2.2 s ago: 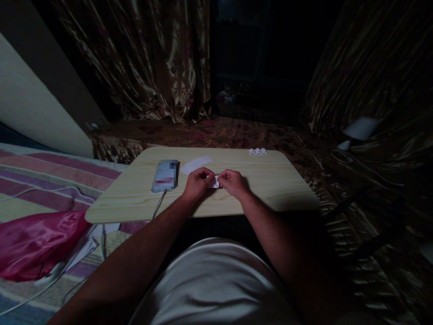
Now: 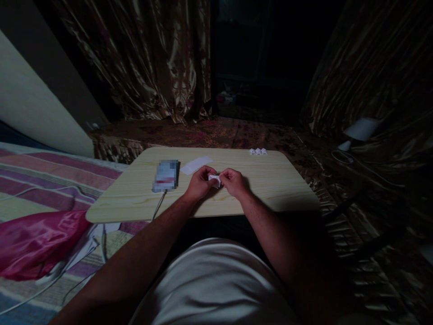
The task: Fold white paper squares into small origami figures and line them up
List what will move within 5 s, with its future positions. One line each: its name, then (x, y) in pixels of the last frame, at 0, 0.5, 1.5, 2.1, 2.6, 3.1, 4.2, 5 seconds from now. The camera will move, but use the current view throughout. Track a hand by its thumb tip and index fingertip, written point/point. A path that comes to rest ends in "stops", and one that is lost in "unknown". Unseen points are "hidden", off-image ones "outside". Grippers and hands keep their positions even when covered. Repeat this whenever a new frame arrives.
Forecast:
left hand: (218, 181)/(215, 173) (218, 181)/(215, 172) (216, 181)/(212, 171) (216, 180)/(212, 172) (220, 180)/(216, 173) (218, 178)/(214, 177) (222, 182)/(220, 181) (220, 182)/(217, 183)

